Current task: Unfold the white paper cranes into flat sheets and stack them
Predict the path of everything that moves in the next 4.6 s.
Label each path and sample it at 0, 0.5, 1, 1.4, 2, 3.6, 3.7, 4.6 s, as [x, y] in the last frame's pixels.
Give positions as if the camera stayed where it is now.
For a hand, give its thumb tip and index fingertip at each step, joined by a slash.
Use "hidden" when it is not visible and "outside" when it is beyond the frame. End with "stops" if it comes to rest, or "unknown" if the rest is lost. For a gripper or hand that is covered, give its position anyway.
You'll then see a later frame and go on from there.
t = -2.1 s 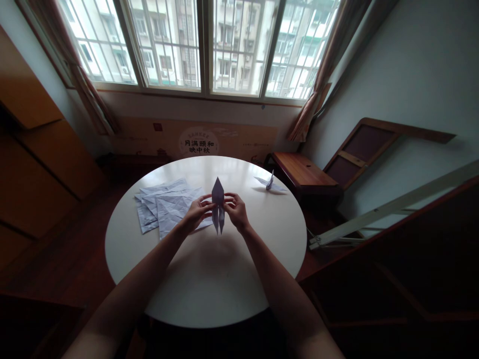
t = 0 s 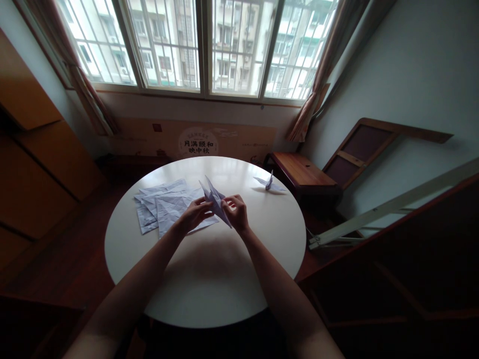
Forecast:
white paper crane: [217, 202] [216, 205] [219, 202] [222, 202] [230, 204] [229, 208] [229, 207] [216, 198]
right hand: [223, 201]/[222, 203] [225, 202]/[222, 201] [236, 196]/[234, 196] [241, 194]/[240, 195] [234, 198]/[236, 194] [231, 199]/[237, 194] [231, 198]/[237, 194] [223, 199]/[224, 197]

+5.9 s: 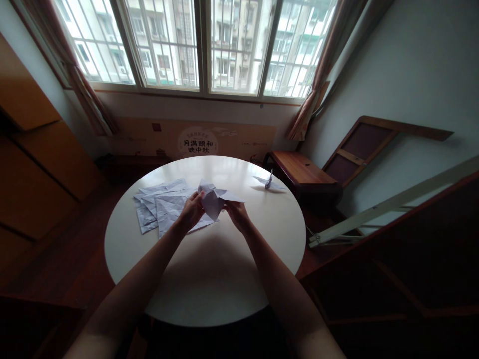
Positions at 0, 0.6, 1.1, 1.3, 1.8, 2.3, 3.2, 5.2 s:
white paper crane: [214, 201] [217, 198] [216, 194] [216, 196] [222, 197] [224, 205] [220, 205] [213, 206]
left hand: [205, 193]/[206, 193] [209, 196]/[210, 195] [204, 194]/[200, 193] [204, 196]/[201, 190] [199, 197]/[194, 200] [208, 197]/[213, 208] [208, 201]/[209, 201] [205, 196]/[203, 201]
right hand: [224, 199]/[221, 198] [227, 197]/[228, 199] [239, 193]/[241, 196] [238, 192]/[237, 193] [243, 193]/[242, 190] [247, 198]/[240, 191] [236, 195]/[234, 194] [227, 203]/[230, 192]

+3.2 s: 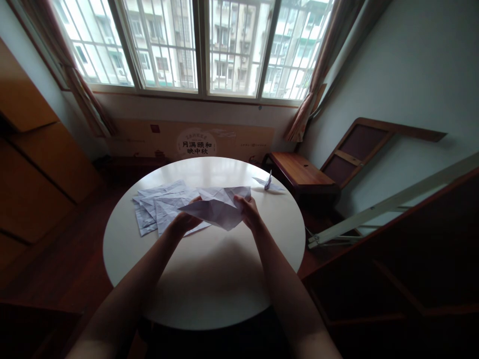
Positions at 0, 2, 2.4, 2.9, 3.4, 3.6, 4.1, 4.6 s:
white paper crane: [219, 206] [212, 207] [205, 200] [213, 204] [211, 205] [211, 196] [201, 197] [178, 212]
left hand: [207, 203]/[209, 202] [204, 198]/[202, 203] [203, 196]/[198, 195] [207, 194]/[205, 193] [203, 192]/[202, 195] [202, 192]/[203, 194] [204, 196]/[201, 189] [170, 203]/[164, 200]
right hand: [235, 196]/[233, 196] [226, 204]/[229, 193] [225, 198]/[223, 200] [225, 200]/[224, 203] [225, 208]/[219, 209] [233, 205]/[225, 205] [229, 208]/[219, 194] [198, 235]/[195, 220]

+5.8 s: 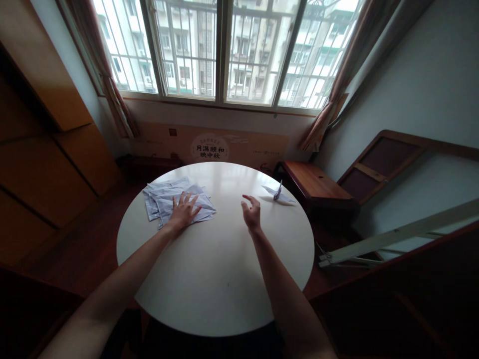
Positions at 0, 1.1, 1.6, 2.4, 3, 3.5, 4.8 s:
white paper crane: [278, 195] [216, 198] [214, 202] [218, 205] [218, 202] [222, 203] [215, 202]
left hand: [202, 207]/[200, 197] [217, 207]/[215, 200] [212, 204]/[212, 208] [215, 209]/[215, 212] [221, 214]/[216, 214] [218, 210]/[216, 207] [214, 207]/[212, 207]
right hand: [243, 202]/[242, 196] [228, 197]/[225, 194] [223, 205]/[228, 199] [230, 201]/[227, 203] [215, 208]/[218, 210] [220, 209]/[220, 208] [216, 213]/[217, 212]

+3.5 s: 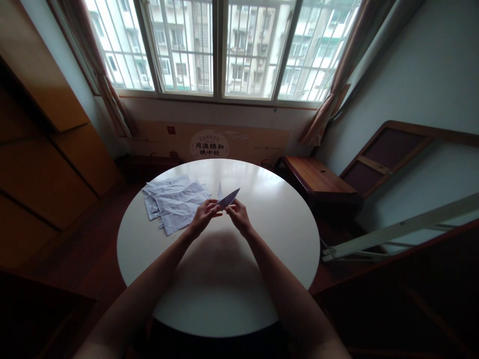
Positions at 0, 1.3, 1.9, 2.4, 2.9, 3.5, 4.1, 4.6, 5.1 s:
white paper crane: [226, 200] [218, 200] [218, 204] [219, 205] [206, 203] [213, 211] [219, 211] [216, 211] [221, 206]
left hand: [221, 207]/[219, 205] [217, 205]/[215, 205] [216, 205]/[217, 206] [218, 207]/[218, 208] [206, 196]/[205, 200] [215, 204]/[206, 198] [220, 207]/[217, 205] [218, 206]/[212, 202] [223, 217]/[215, 206]
right hand: [223, 206]/[223, 205] [219, 211]/[220, 210] [229, 207]/[226, 194] [224, 207]/[226, 200] [218, 214]/[218, 216] [216, 212]/[221, 215] [220, 208]/[223, 209] [218, 212]/[223, 198] [226, 207]/[225, 205]

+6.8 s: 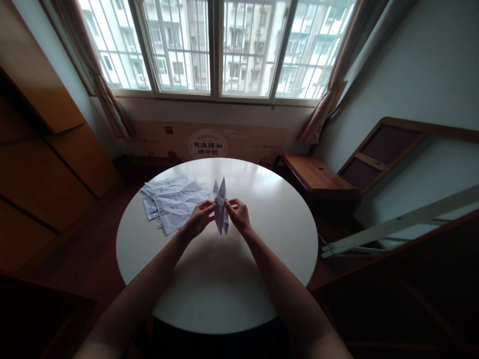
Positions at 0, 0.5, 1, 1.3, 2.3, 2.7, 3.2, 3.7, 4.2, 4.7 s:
left hand: [216, 205]/[214, 208] [218, 207]/[213, 207] [215, 201]/[217, 203] [214, 200]/[220, 207] [215, 203]/[214, 204] [213, 200]/[213, 200] [213, 202]/[212, 200] [215, 206]/[214, 202] [211, 202]/[213, 200] [209, 200]/[207, 199]
right hand: [225, 201]/[226, 206] [228, 204]/[228, 203] [230, 201]/[229, 201] [231, 200]/[229, 203] [234, 200]/[230, 203] [236, 199]/[233, 200] [235, 200]/[232, 201] [235, 200]/[231, 201] [236, 198]/[234, 201] [237, 197]/[235, 199]

